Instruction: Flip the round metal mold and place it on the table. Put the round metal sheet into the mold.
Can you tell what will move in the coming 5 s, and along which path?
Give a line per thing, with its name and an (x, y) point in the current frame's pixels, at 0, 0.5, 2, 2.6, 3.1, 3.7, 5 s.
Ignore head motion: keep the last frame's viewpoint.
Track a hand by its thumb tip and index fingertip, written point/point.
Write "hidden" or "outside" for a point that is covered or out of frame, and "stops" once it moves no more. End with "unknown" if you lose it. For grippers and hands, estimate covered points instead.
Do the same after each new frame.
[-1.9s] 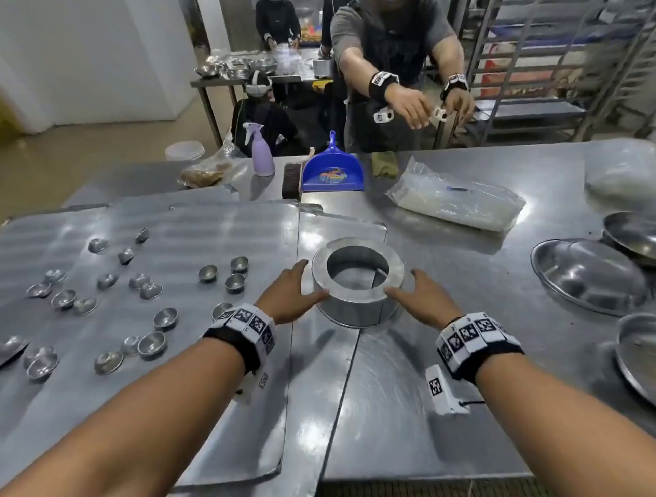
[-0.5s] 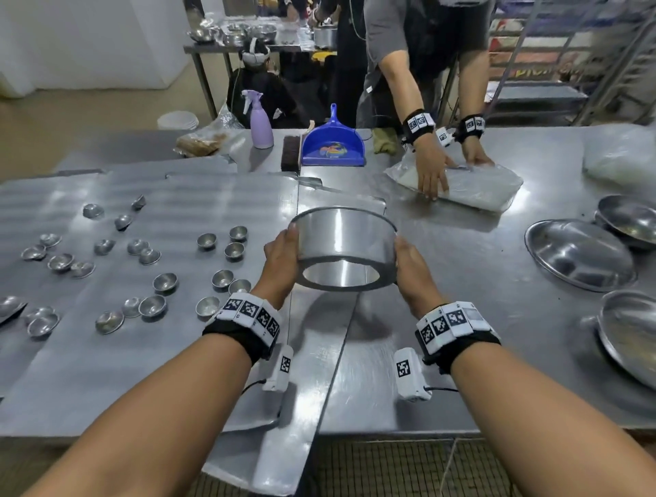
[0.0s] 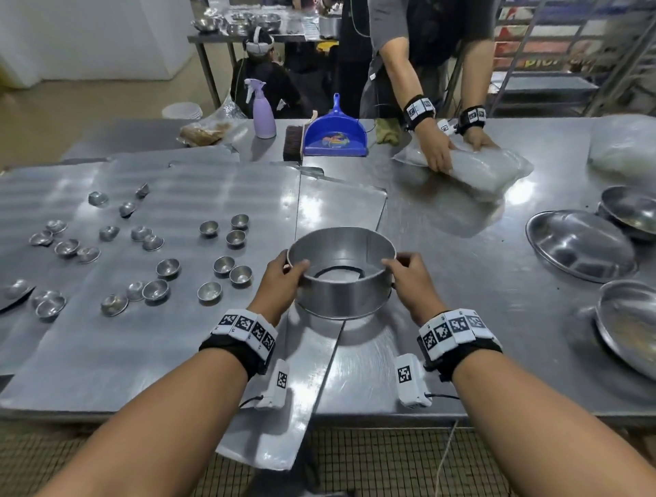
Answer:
round metal mold: (341, 272) (379, 276) (422, 291) stops
round metal sheet: (12, 297) (12, 297) (12, 297) (12, 297) (12, 297) (18, 290) outside
left hand: (304, 258)/(307, 251) (342, 286)/(342, 258) (235, 290)/(226, 290) outside outside outside outside
right hand: (383, 257)/(391, 257) (421, 294)/(432, 279) (276, 279)/(282, 272) (63, 288)/(79, 281) (16, 281)/(36, 270) (2, 283)/(11, 267) (3, 239)/(24, 258)

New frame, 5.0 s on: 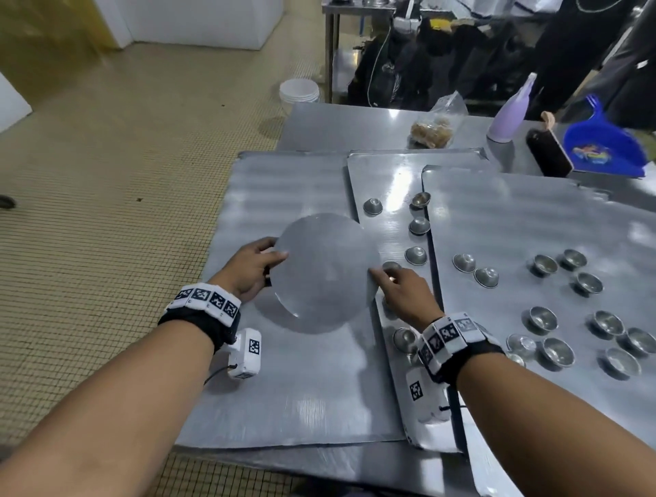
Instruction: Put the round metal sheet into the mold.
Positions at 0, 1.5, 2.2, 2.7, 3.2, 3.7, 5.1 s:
round metal sheet: (324, 270) (497, 290) (625, 335) (636, 329) outside outside outside
left hand: (287, 254)/(292, 247) (474, 288)/(458, 264) (620, 334)/(587, 303) (622, 313)/(613, 281) outside/(640, 287) outside outside
right hand: (372, 267)/(380, 288) (549, 296)/(560, 280) outside outside outside outside outside

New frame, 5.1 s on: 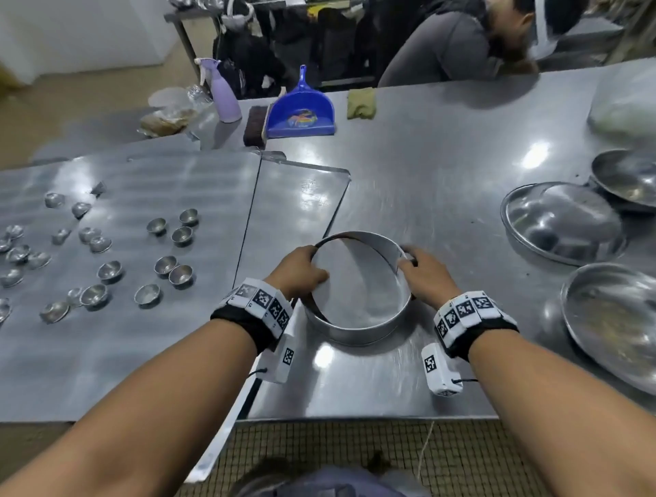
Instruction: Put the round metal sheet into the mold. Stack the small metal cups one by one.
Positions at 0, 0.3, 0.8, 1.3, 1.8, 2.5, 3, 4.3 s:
round metal mold: (357, 289) (356, 273) (363, 266) (356, 268) (373, 263) stops
round metal sheet: (357, 287) (358, 270) stops
small metal cup: (148, 296) (148, 296) (148, 296) (148, 296) (140, 296) (137, 293) (124, 293) (110, 277)
small metal cup: (181, 276) (181, 276) (181, 276) (181, 276) (181, 276) (183, 279) (182, 289) (122, 274)
left hand: (327, 272)/(325, 261) (322, 260)/(308, 236) (318, 261)/(310, 246) (284, 255)/(276, 252) (137, 295)/(135, 292) (123, 291)/(121, 288) (111, 294)/(119, 287) (103, 269)/(113, 269)
right hand: (401, 259)/(394, 250) (406, 253)/(400, 237) (412, 261)/(413, 248) (359, 236)/(362, 227) (205, 276)/(214, 266) (172, 291)/(180, 290) (164, 303)/(178, 278) (96, 292)/(114, 260)

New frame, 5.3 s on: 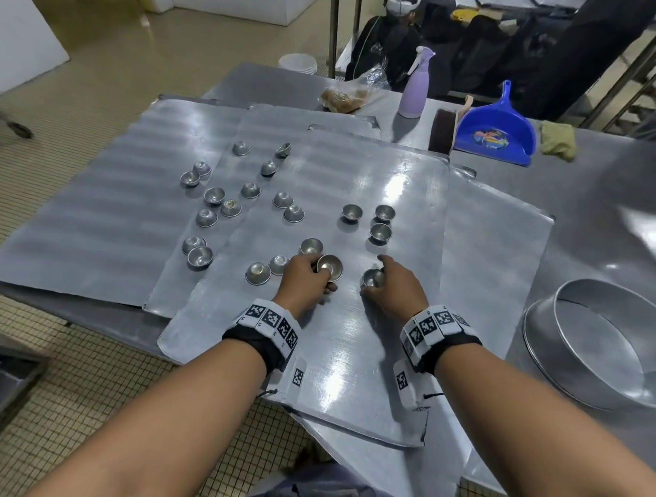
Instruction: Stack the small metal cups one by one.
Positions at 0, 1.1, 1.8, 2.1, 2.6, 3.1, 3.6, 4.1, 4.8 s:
small metal cup: (329, 267) (343, 251) (337, 247) (349, 250) (358, 255) (353, 246) (333, 225) (337, 228) (338, 251)
small metal cup: (380, 234) (380, 234) (384, 240) (389, 256) (397, 272) (368, 249) hidden hidden hidden
small metal cup: (384, 213) (384, 213) (384, 213) (384, 213) (384, 213) (384, 213) (384, 213) (383, 213) (391, 250)
left hand: (324, 269)/(330, 268) (341, 253)/(345, 249) (331, 255)/(337, 253) (341, 256)/(348, 258) (351, 260)/(360, 258) (345, 236)/(357, 244) (328, 232)/(335, 226) (330, 236)/(339, 230) (334, 256)/(342, 250)
right hand: (365, 287)/(377, 262) (354, 274)/(371, 245) (376, 248)/(377, 249) (381, 262)/(395, 240) (384, 280)/(400, 258) (356, 259)/(370, 235) (375, 238)/(387, 224) (378, 224)/(387, 215) (383, 258)/(395, 239)

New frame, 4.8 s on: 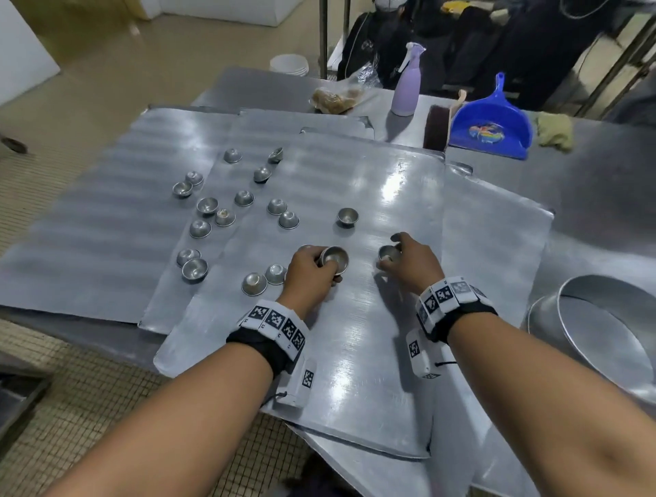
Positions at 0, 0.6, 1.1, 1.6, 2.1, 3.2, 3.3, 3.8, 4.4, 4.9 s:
small metal cup: (333, 260) (331, 275) (336, 270) (314, 231) (281, 217) (292, 232) (291, 231) (264, 227) (263, 236) (281, 239)
small metal cup: (388, 254) (367, 276) (348, 268) hidden hidden hidden hidden hidden hidden hidden
small metal cup: (347, 217) (347, 217) (347, 217) (347, 217) (346, 216) (325, 232) (314, 231) hidden hidden hidden
small metal cup: (305, 256) (305, 256) (305, 256) (305, 256) (305, 256) (305, 256) (305, 256) (305, 256) (314, 256) (340, 265)
left hand: (330, 263)/(338, 257) (329, 277)/(334, 277) (327, 253)/(340, 263) (312, 233)/(315, 239) (278, 217)/(284, 216) (291, 235)/(293, 240) (286, 228)/(291, 237) (264, 228)/(269, 233) (260, 238)/(267, 241) (276, 244)/(285, 247)
right hand: (380, 262)/(392, 242) (352, 289)/(366, 259) (335, 283)/(344, 250) (358, 244)/(366, 233) (341, 228)/(341, 216) (307, 246)/(323, 218) (296, 245)/(312, 216) (295, 247)/(300, 221) (311, 267)/(311, 266) (328, 276)/(340, 254)

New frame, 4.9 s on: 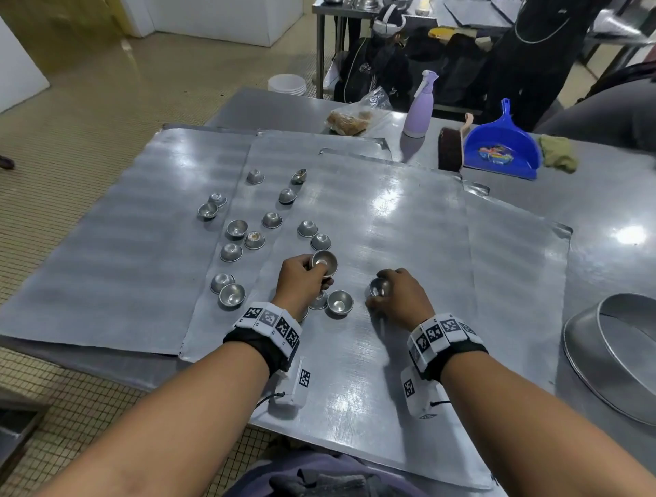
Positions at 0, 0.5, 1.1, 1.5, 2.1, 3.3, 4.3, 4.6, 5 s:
small metal cup: (324, 263) (322, 257) (317, 253) (314, 263) (321, 263) (317, 259) (318, 262) (314, 263) (282, 256)
small metal cup: (380, 288) (363, 262) hidden hidden hidden hidden hidden hidden hidden
small metal cup: (339, 302) (339, 302) (339, 302) (340, 302) (348, 297) (343, 302) (357, 298) (341, 264) hidden
left hand: (320, 269)/(328, 272) (319, 262)/(324, 267) (316, 244)/(320, 250) (314, 257)/(316, 265) (318, 268)/(324, 269) (323, 258)/(323, 261) (319, 267)/(323, 268) (310, 251)/(317, 261) (285, 255)/(287, 258)
right hand: (369, 299)/(377, 276) (347, 275)/(361, 249) (321, 274)/(337, 241) (332, 312)/(337, 287) (344, 305)/(347, 288) (336, 278)/(345, 248) (348, 309)/(356, 286) (328, 277)/(339, 249) (321, 282)/(319, 256)

